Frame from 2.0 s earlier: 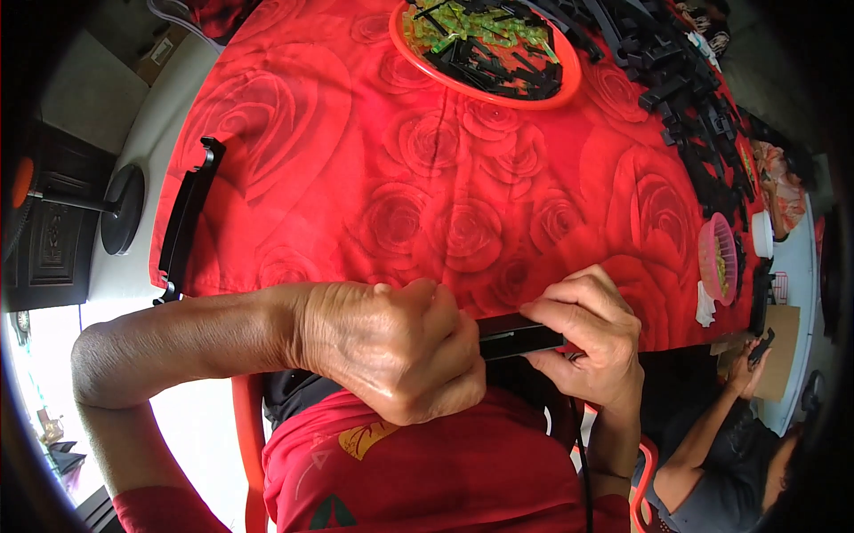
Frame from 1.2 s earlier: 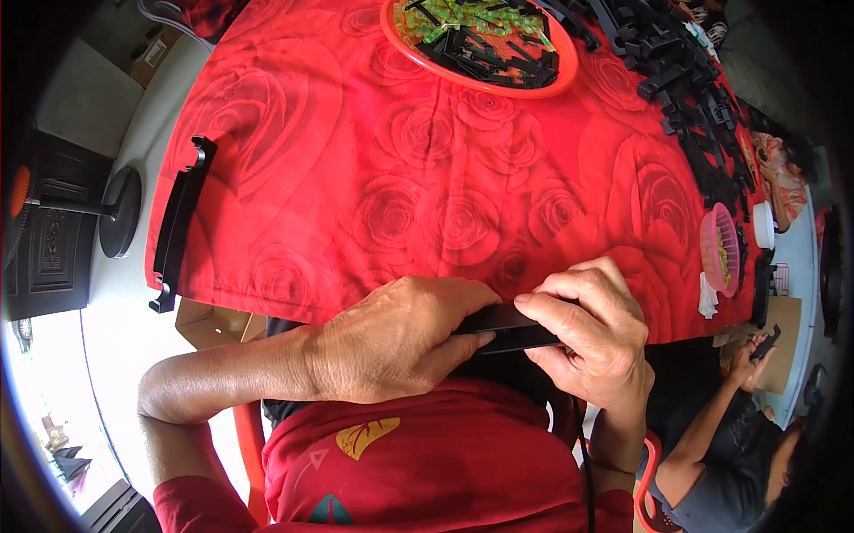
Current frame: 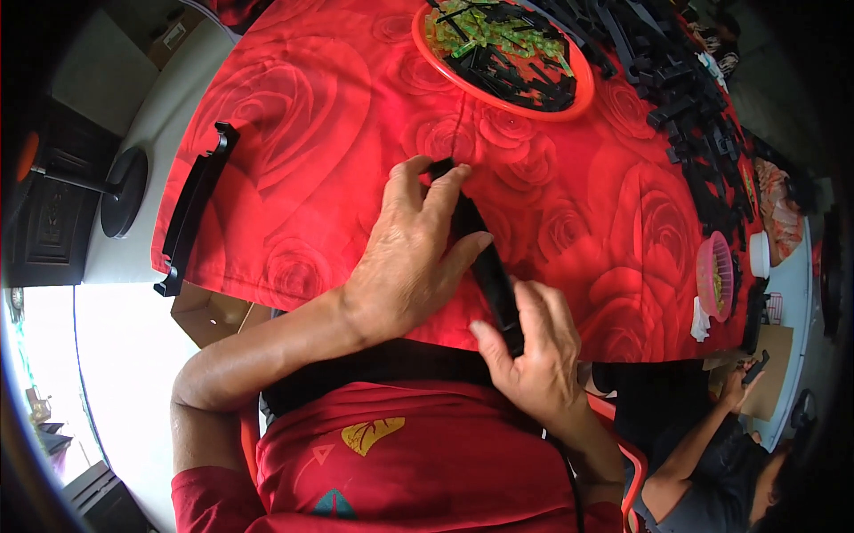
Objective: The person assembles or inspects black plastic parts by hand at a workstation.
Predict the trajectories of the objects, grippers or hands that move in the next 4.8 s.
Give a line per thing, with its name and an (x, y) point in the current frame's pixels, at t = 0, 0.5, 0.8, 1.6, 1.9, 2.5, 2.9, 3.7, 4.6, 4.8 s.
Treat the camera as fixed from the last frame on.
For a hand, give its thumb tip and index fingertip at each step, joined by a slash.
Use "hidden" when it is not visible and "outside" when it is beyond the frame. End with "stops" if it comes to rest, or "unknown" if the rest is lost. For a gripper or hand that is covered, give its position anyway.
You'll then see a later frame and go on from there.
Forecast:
long black plastic bracket with hooked ends: (483, 256) (492, 279) (493, 285) (490, 285) (488, 278) (477, 303) (482, 306) (487, 293) (492, 275) (493, 275)
left hand: (478, 234)/(460, 165) (485, 249)/(500, 188) (484, 247)/(502, 177) (489, 240)/(508, 173) (488, 230)/(505, 160) (461, 313)/(467, 288) (469, 318)/(460, 295) (504, 311)/(469, 305) (501, 284)/(487, 272) (502, 287)/(488, 270)
right hand: (480, 324)/(515, 275) (501, 320)/(497, 284) (504, 314)/(495, 274) (509, 309)/(507, 295) (512, 305)/(508, 285) (518, 317)/(517, 297) (525, 326)/(542, 293) (525, 302)/(542, 274) (503, 294)/(519, 238) (504, 294)/(525, 234)

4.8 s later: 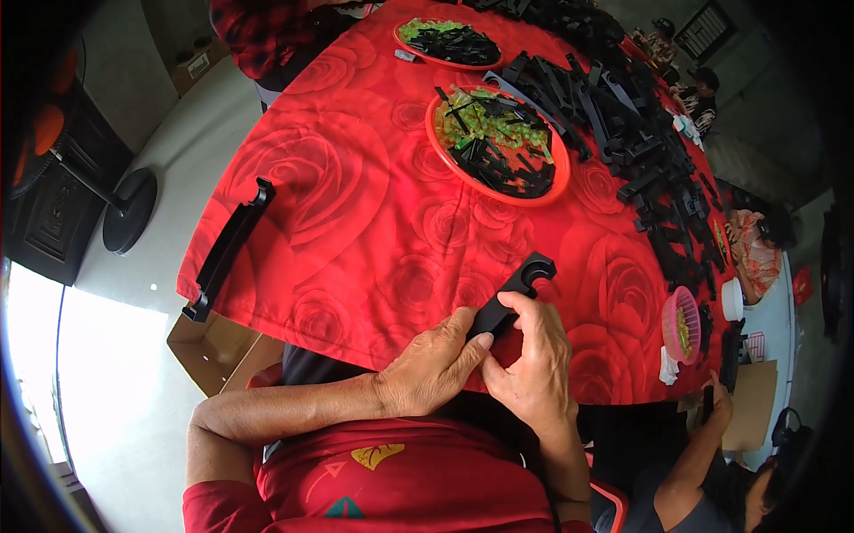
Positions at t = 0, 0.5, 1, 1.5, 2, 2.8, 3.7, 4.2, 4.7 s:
long black plastic bracket with hooked ends: (480, 329) (482, 327) (480, 326) (484, 334) (483, 350) (476, 356) (477, 364) (479, 360) (488, 346)
left hand: (487, 338)/(476, 326) (487, 338)/(478, 322) (484, 332)/(471, 323) (482, 347)/(469, 345) (489, 361)/(472, 353) (479, 366)/(467, 359) (469, 376)/(466, 368) (481, 369)/(467, 367) (488, 356)/(476, 355)
right hand: (489, 344)/(507, 297) (487, 344)/(507, 299) (484, 339)/(507, 288) (535, 323)/(548, 294) (535, 337)/(543, 295) (516, 359)/(515, 347) (513, 365)/(503, 353) (512, 363)/(507, 351) (526, 346)/(517, 321)

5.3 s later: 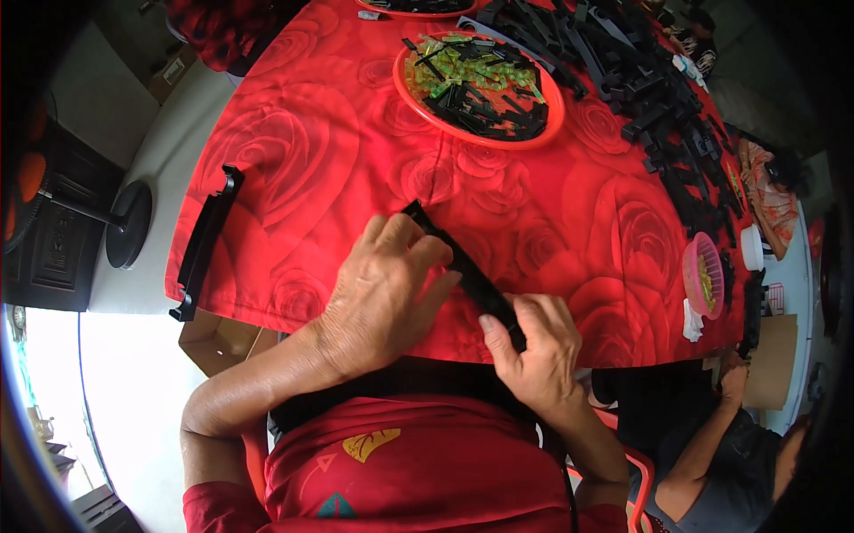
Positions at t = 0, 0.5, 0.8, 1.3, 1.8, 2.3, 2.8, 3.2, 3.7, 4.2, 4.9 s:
long black plastic bracket with hooked ends: (472, 277) (461, 281) (460, 283) (460, 279) (462, 280) (462, 279) (461, 282) (462, 282) (470, 288) (491, 303) (492, 303)
left hand: (446, 278)/(439, 257) (444, 286)/(435, 275) (445, 287)/(440, 269) (448, 281)/(443, 265) (448, 285)/(439, 269) (447, 288)/(435, 264) (445, 290)/(434, 268) (443, 286)/(437, 267) (458, 295)/(451, 273) (482, 365)/(489, 311) (482, 384)/(488, 319)
right hand: (484, 321)/(509, 299) (460, 336)/(461, 295) (461, 330)/(463, 299) (461, 329)/(460, 300) (462, 330)/(463, 299) (467, 327)/(464, 298) (468, 330)/(462, 301) (467, 329)/(461, 300) (533, 276)/(501, 262) (521, 273)/(522, 255) (513, 289)/(516, 291)

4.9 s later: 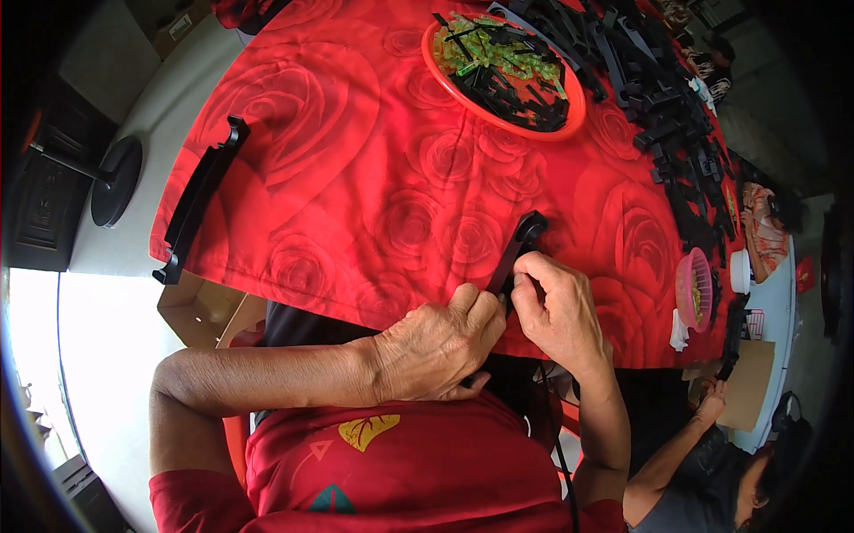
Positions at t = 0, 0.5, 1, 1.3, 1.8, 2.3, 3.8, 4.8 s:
long black plastic bracket with hooked ends: (498, 289) (500, 289) (501, 289) (504, 288) (505, 289) (494, 284) (491, 329) (488, 341)
left hand: (480, 372)/(493, 305) (485, 371)/(500, 302) (487, 374)/(496, 307) (489, 370)/(483, 327) (497, 374)/(497, 303) (489, 306)/(480, 288) (497, 339)/(506, 312) (489, 355)/(493, 333)
right hand: (520, 278)/(523, 280) (521, 279)/(523, 278) (527, 287)/(521, 275) (525, 279)/(520, 272) (517, 275)/(528, 256) (493, 318)/(507, 264) (538, 310)/(533, 288) (530, 332)/(535, 319)

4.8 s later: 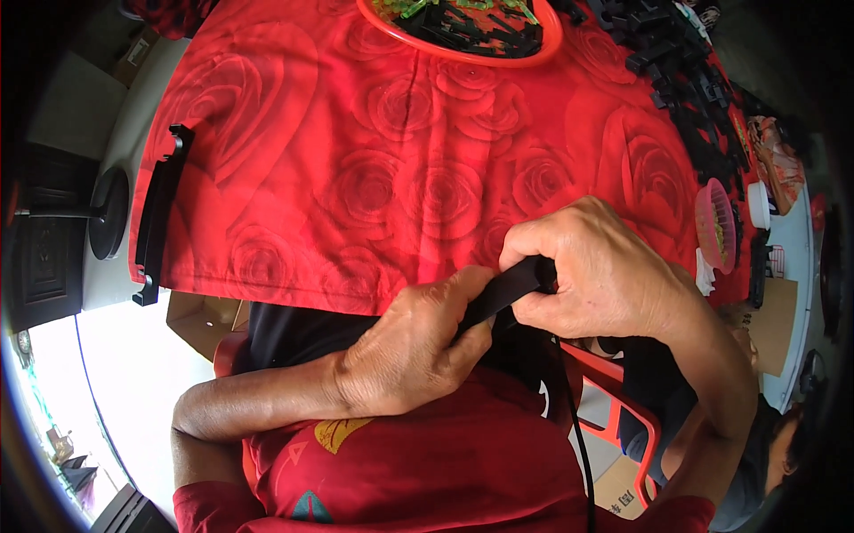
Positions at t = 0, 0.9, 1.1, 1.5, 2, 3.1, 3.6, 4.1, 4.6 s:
long black plastic bracket with hooked ends: (478, 310) (473, 325) (475, 330) (487, 324) (447, 257) (499, 275) (471, 258) (483, 261) (478, 264)
left hand: (481, 326)/(484, 298) (472, 348)/(462, 336) (461, 355)/(466, 332) (466, 349)/(462, 325) (437, 275)/(436, 260) (462, 322)/(492, 265) (436, 277)/(472, 229) (455, 285)/(463, 247) (462, 290)/(470, 239)
right hand: (526, 295)/(531, 278) (519, 325)/(539, 310) (516, 333)/(531, 317) (516, 330)/(524, 315) (501, 263)/(495, 255) (510, 190)/(497, 188) (486, 114)/(479, 104) (483, 130)/(482, 124) (475, 123)/(464, 121)

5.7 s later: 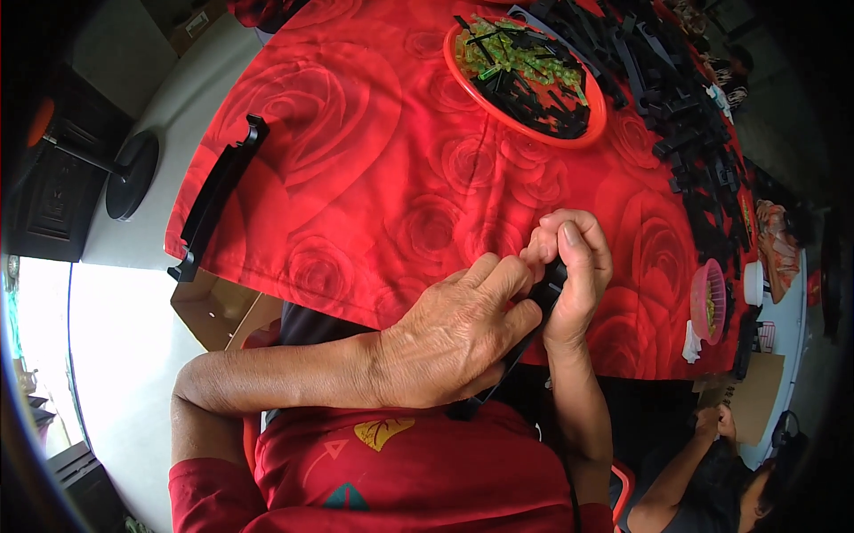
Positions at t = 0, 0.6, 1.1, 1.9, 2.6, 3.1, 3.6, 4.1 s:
long black plastic bracket with hooked ends: (523, 333) (538, 337) (534, 348) (493, 276) (500, 273) (493, 267) stops
left hand: (492, 362)/(531, 315) (530, 352)/(522, 342) (530, 357)/(524, 341) (492, 284)/(484, 269) (500, 284)/(493, 266) (485, 279)/(488, 253) stops
right hand: (568, 222)/(545, 218) (606, 251)/(585, 237) (621, 279)/(605, 263) (517, 280)/(523, 246) (527, 266)/(540, 211) (511, 270)/(514, 226) stops

